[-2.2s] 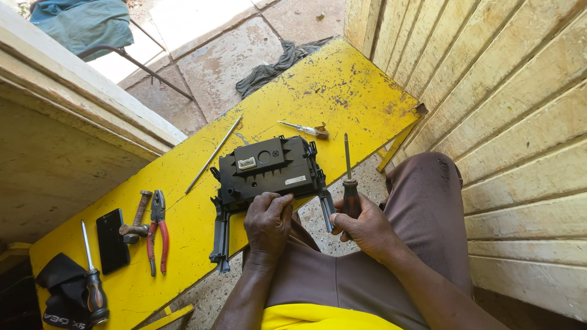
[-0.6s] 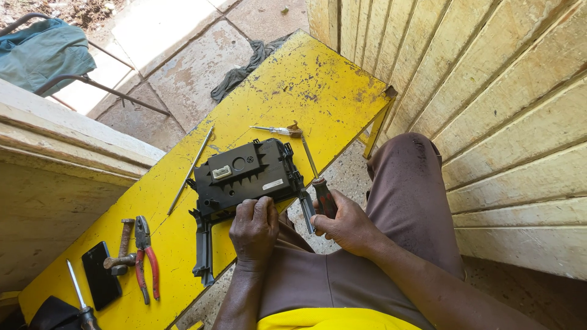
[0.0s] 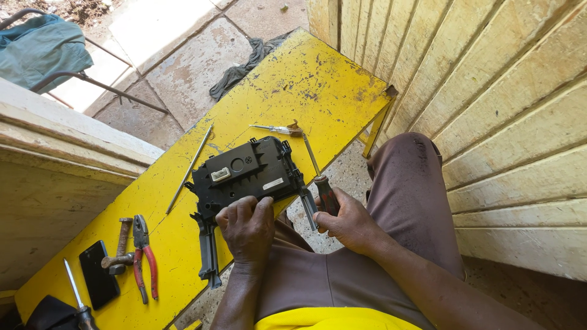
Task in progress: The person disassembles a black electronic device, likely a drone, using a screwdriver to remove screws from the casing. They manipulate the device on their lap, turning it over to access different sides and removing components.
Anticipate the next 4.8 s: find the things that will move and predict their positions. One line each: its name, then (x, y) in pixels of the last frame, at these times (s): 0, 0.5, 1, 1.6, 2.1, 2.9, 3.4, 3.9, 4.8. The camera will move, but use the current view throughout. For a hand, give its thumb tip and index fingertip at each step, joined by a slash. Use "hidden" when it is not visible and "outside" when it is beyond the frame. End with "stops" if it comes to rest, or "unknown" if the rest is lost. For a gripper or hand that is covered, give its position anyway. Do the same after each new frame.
screwdriver with red and black handle: (322, 183) (328, 181) (314, 185) (271, 191) (264, 198) (272, 202) (265, 203) (269, 201) (272, 202)
right hand: (317, 217)/(315, 205) (318, 211)/(321, 199) (338, 206)/(328, 167) (288, 198)/(273, 165) (280, 206)/(265, 180) (270, 217)/(286, 194) (282, 222)/(258, 185) (276, 215)/(282, 187) (280, 215)/(287, 197)

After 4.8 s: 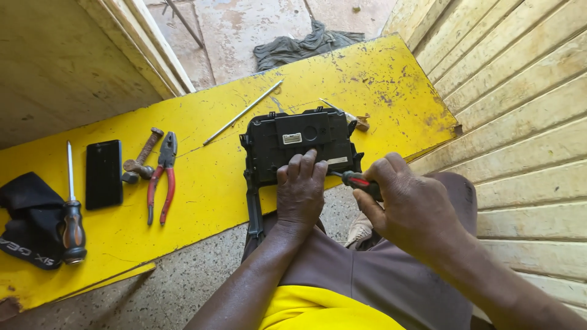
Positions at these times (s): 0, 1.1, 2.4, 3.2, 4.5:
screwdriver with red and black handle: (354, 180) (349, 177) (307, 163) (292, 178) (280, 185)
left hand: (312, 177)/(323, 164) (314, 181)/(324, 163) (284, 179)/(252, 165) (298, 177)/(256, 160) (298, 180)/(257, 162)
right hand: (355, 195)/(374, 181) (356, 184)/(356, 175) (330, 176)/(333, 149) (321, 198)/(315, 177) (288, 201)/(306, 171)

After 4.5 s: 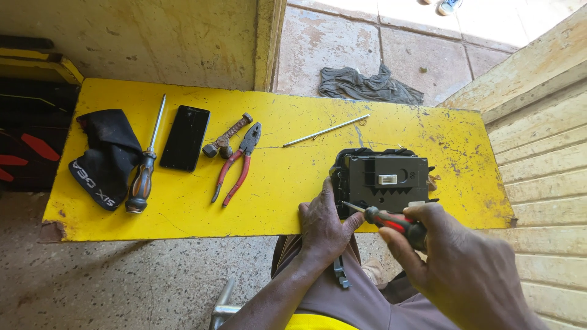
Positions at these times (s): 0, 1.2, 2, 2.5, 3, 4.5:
right hand: (387, 237)/(413, 215) (391, 244)/(409, 196) (389, 237)/(414, 215) (373, 237)/(391, 218) (384, 219)/(427, 206) (375, 238)/(407, 226)

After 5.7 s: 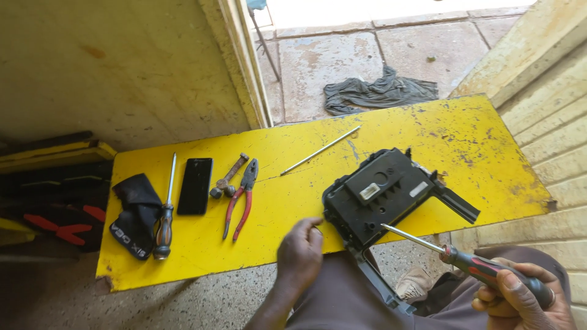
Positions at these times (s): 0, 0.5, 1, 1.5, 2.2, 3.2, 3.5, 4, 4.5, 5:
black plastic electronic device with two arms: (380, 196) (380, 201) (384, 207) (374, 214) (286, 195) (305, 212) stops
screwdriver with red and black handle: (461, 260) (493, 305) (474, 311) (466, 302) (455, 294) (411, 200) (412, 199) (428, 193) (349, 181) (344, 190)
left hand: (316, 229)/(320, 217) (383, 170)/(350, 169) (380, 203)/(368, 183) (376, 226)/(350, 194) (259, 201)/(260, 186) (295, 220)/(286, 217) (295, 220)/(286, 219) (294, 226)/(286, 222) stops
right hand: (508, 274)/(519, 269) (513, 277)/(486, 273) (498, 272)/(475, 266) (485, 263)/(463, 259) (452, 238)/(449, 244) (392, 163)/(385, 165) (390, 164)/(390, 164) (403, 142)/(413, 147) (351, 180)/(349, 163) (346, 187)/(344, 175)

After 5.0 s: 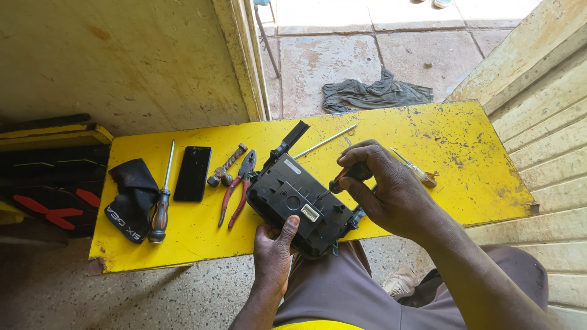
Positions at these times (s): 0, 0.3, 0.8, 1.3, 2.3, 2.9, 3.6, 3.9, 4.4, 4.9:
right hand: (343, 178)/(342, 166) (347, 187)/(332, 160) (334, 183)/(338, 152) (325, 178)/(355, 167) (329, 178)/(358, 170) (335, 186)/(346, 174) (329, 191)/(334, 160) (326, 188)/(354, 170) (324, 184)/(368, 180) (322, 177)/(357, 172)

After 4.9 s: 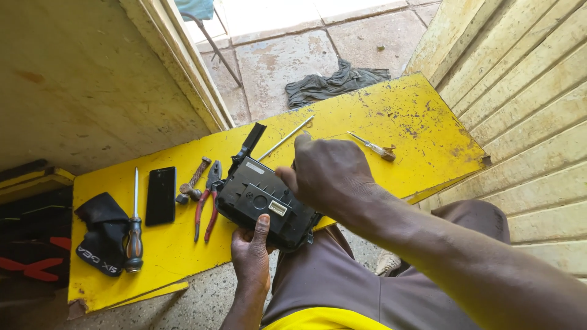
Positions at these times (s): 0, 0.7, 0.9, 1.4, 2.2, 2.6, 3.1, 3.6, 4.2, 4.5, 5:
black plastic electronic device with two arms: (269, 204) (269, 206) (270, 203) (271, 204) (272, 205) (271, 203) (272, 203) (281, 200) stops
screwdriver with red and black handle: (294, 169) (294, 168) (295, 174) (304, 163) (361, 166) (351, 166) (351, 178) (385, 248) (377, 253) (374, 254) (357, 193)
left hand: (264, 217)/(255, 217) (263, 217)/(256, 218) (263, 216)/(257, 218) (262, 217)/(255, 219) (266, 219)/(261, 221) (264, 233)/(256, 241) (289, 237)/(297, 210) (312, 218)/(322, 201) (314, 214)/(323, 202) (316, 214)/(322, 202) (308, 211)/(321, 201)
right hand: (276, 172)/(308, 161) (272, 173)/(311, 166) (300, 180)/(289, 150) (297, 160)/(313, 145) (307, 159)/(307, 162) (303, 164)/(310, 169) (332, 185)/(333, 184) (337, 211)/(336, 213) (332, 211)/(336, 213) (338, 208)/(339, 211) (370, 170)/(374, 149)

